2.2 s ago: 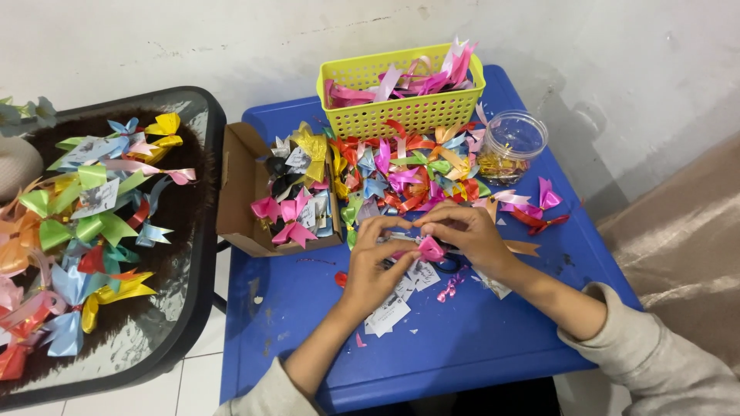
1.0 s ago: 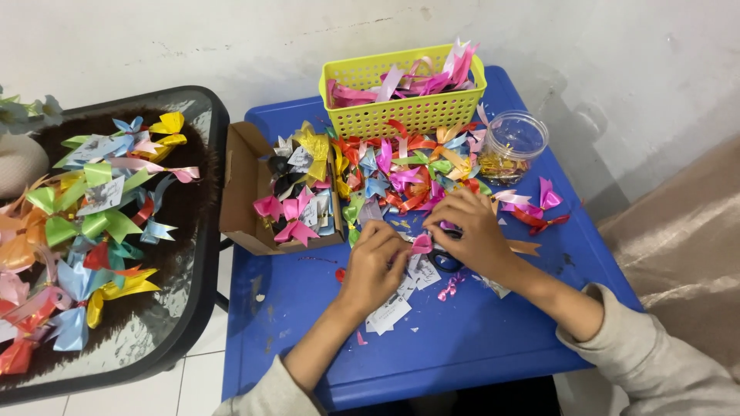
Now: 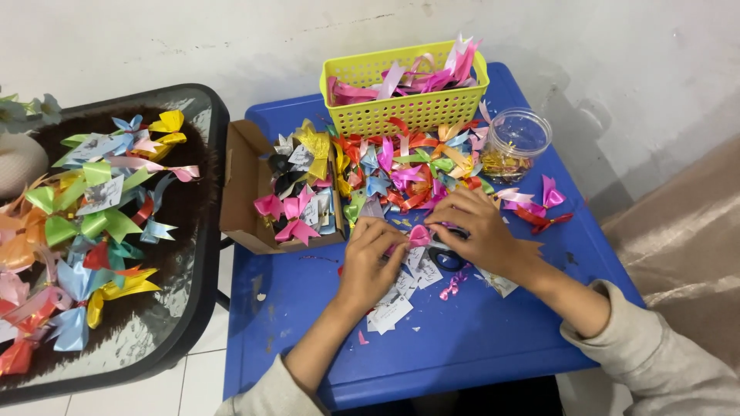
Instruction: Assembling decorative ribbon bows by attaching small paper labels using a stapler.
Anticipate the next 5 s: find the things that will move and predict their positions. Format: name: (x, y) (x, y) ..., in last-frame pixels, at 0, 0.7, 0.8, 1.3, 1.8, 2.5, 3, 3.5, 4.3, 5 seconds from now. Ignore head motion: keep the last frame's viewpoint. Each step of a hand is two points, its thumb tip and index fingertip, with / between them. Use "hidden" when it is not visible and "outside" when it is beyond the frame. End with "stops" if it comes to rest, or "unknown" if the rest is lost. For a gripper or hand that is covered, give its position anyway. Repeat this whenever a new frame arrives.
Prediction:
left hand: (409, 243)/(410, 243) (409, 246)/(410, 248) (404, 246)/(404, 246) (413, 244)/(416, 246) (408, 237)/(409, 239) (399, 229)/(397, 223) (408, 237)/(406, 230) (412, 242)/(410, 230) (408, 241)/(412, 233) (411, 241)/(413, 237)
right hand: (431, 224)/(428, 222) (440, 211)/(442, 211) (462, 185)/(462, 186) (434, 217)/(433, 243) (437, 234)/(434, 235) (424, 244)/(423, 236) (418, 245)/(417, 241) (418, 243)/(417, 237) stops

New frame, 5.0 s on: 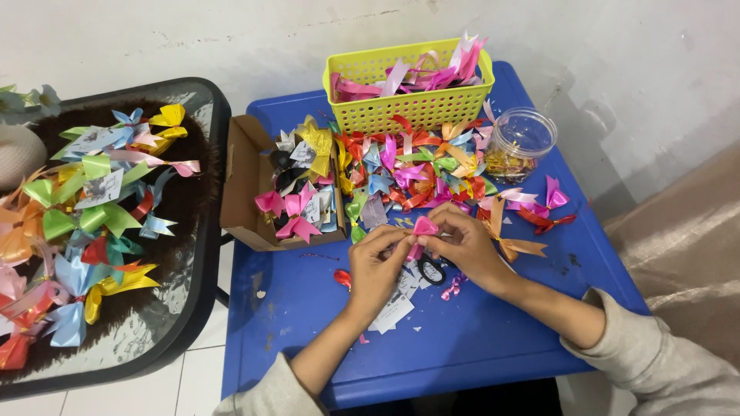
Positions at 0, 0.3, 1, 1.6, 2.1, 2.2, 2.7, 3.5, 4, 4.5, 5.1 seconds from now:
left hand: (413, 240)/(416, 235) (405, 233)/(410, 232) (411, 237)/(413, 235) (412, 237)/(415, 232) (411, 238)/(406, 212) (412, 238)/(399, 207) (413, 236)/(407, 233) (399, 229)/(397, 229) (397, 227)/(395, 228) stops
right hand: (419, 240)/(425, 235) (420, 242)/(428, 237) (418, 246)/(423, 240) (415, 250)/(422, 246) (419, 250)/(426, 248) (416, 249)/(423, 249) (416, 249)/(423, 249) (423, 240)/(421, 241) (421, 238)/(422, 243) (416, 262)/(418, 249) (421, 256)/(424, 245)

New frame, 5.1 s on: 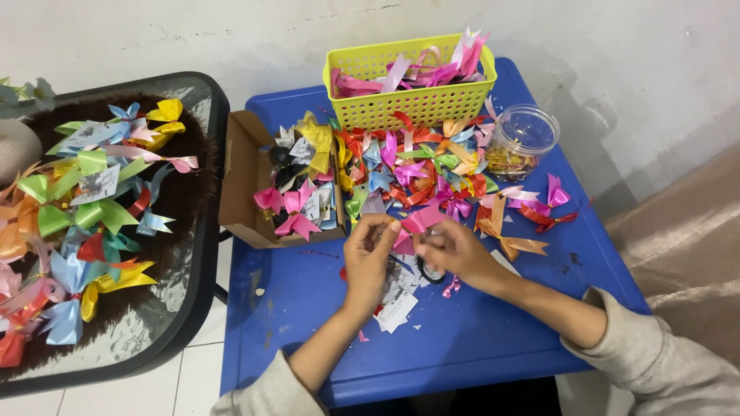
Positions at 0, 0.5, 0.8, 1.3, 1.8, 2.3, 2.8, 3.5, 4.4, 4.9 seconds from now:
pink ribbon bow: (416, 225) (427, 236) (430, 237) (430, 232) (429, 238) (427, 239) (429, 239) (413, 246) (422, 243) (424, 240)
left hand: (400, 222)/(397, 221) (414, 235)/(411, 234) (422, 239)/(419, 232) (420, 245)/(418, 234) (414, 236)/(414, 232) (412, 235)/(413, 234) (415, 238)/(416, 236) (410, 233)/(411, 233) (412, 237)/(417, 233) (414, 241)/(406, 222)
right hand: (424, 254)/(426, 242) (416, 246)/(422, 219) (423, 245)/(423, 225) (427, 237)/(428, 221) (420, 242)/(420, 232) (420, 241)/(415, 231) (422, 241)/(417, 233) (419, 242)/(415, 245) (418, 243)/(417, 241) (423, 242)/(422, 237)

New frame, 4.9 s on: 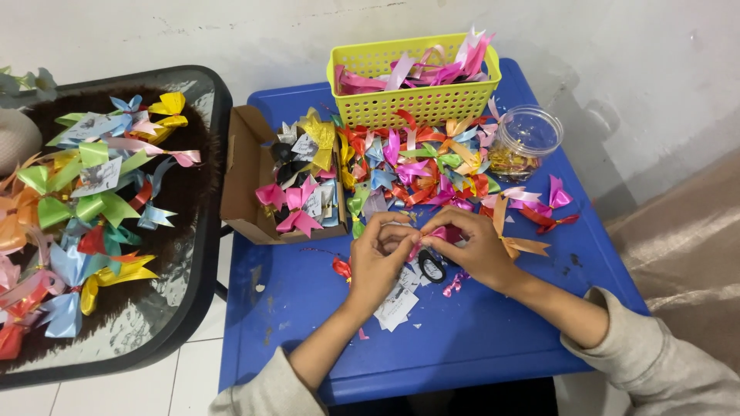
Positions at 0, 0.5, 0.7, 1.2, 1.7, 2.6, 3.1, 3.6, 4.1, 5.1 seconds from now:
pink ribbon bow: (427, 238) (420, 240) (419, 241) (419, 239) (419, 232) (421, 225) (419, 225) (423, 232) (423, 240) (421, 239)
left hand: (416, 240)/(409, 220) (425, 247)/(423, 232) (423, 247)/(422, 236) (418, 246)/(419, 238) (415, 236)/(413, 231) (406, 225)/(404, 221) (406, 226)/(401, 221) (414, 232)/(413, 228) (425, 240)/(423, 231) (415, 235)/(408, 233)
right hand: (426, 240)/(425, 235) (426, 243)/(427, 239) (426, 246)/(427, 240) (422, 247)/(420, 232) (428, 236)/(425, 224) (416, 256)/(412, 250) (426, 249)/(423, 245) (441, 227)/(444, 218) (426, 234)/(429, 230) (432, 229)/(428, 215)

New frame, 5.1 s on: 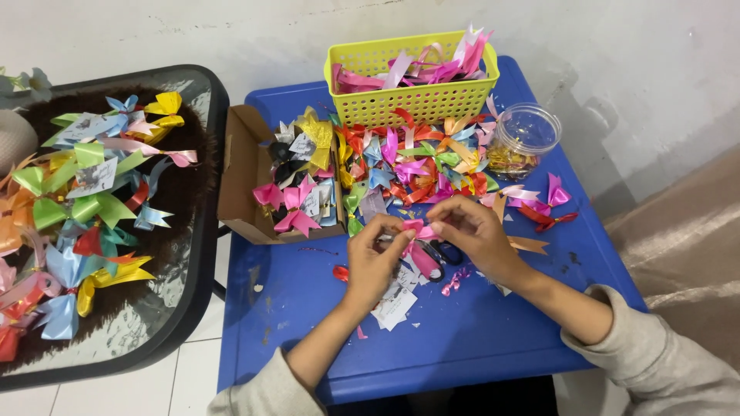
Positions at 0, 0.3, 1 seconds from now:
right hand: (431, 227)/(427, 214) (414, 263)/(411, 206) (428, 231)/(432, 224)

